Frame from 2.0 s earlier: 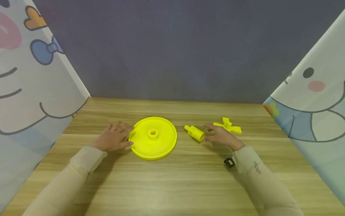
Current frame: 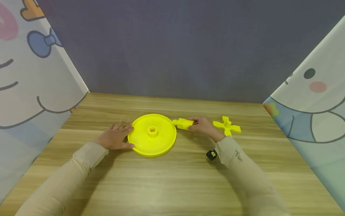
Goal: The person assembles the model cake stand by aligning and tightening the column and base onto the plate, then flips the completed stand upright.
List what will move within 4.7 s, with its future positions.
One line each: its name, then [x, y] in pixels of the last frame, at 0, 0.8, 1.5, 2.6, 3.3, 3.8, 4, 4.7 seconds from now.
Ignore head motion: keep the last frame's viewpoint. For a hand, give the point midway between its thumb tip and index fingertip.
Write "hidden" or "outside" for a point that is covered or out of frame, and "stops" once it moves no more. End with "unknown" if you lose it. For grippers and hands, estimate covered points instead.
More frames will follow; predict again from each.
yellow cylindrical column: [184, 124] [167, 122] [160, 121] [154, 122] stops
right hand: [187, 125] [167, 123] [159, 118] [148, 119] stops

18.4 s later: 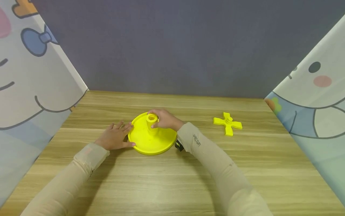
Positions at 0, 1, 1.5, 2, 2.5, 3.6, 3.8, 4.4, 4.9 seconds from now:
yellow cross-shaped base: [228, 123] [228, 123] [228, 123] [227, 123] hidden [194, 125] [193, 125] [188, 122] [185, 119]
right hand: [148, 121] [220, 119] [236, 131] [232, 132] unknown

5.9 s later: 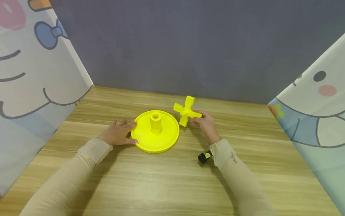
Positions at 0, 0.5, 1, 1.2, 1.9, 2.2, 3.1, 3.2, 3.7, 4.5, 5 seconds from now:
yellow cross-shaped base: [187, 112] [175, 109] [164, 107] [162, 107] [159, 108] [156, 109] [154, 112] stops
right hand: [193, 115] [181, 112] [172, 106] [171, 106] [165, 110] [163, 112] [157, 122] [157, 122] [152, 129] [165, 113] [162, 120]

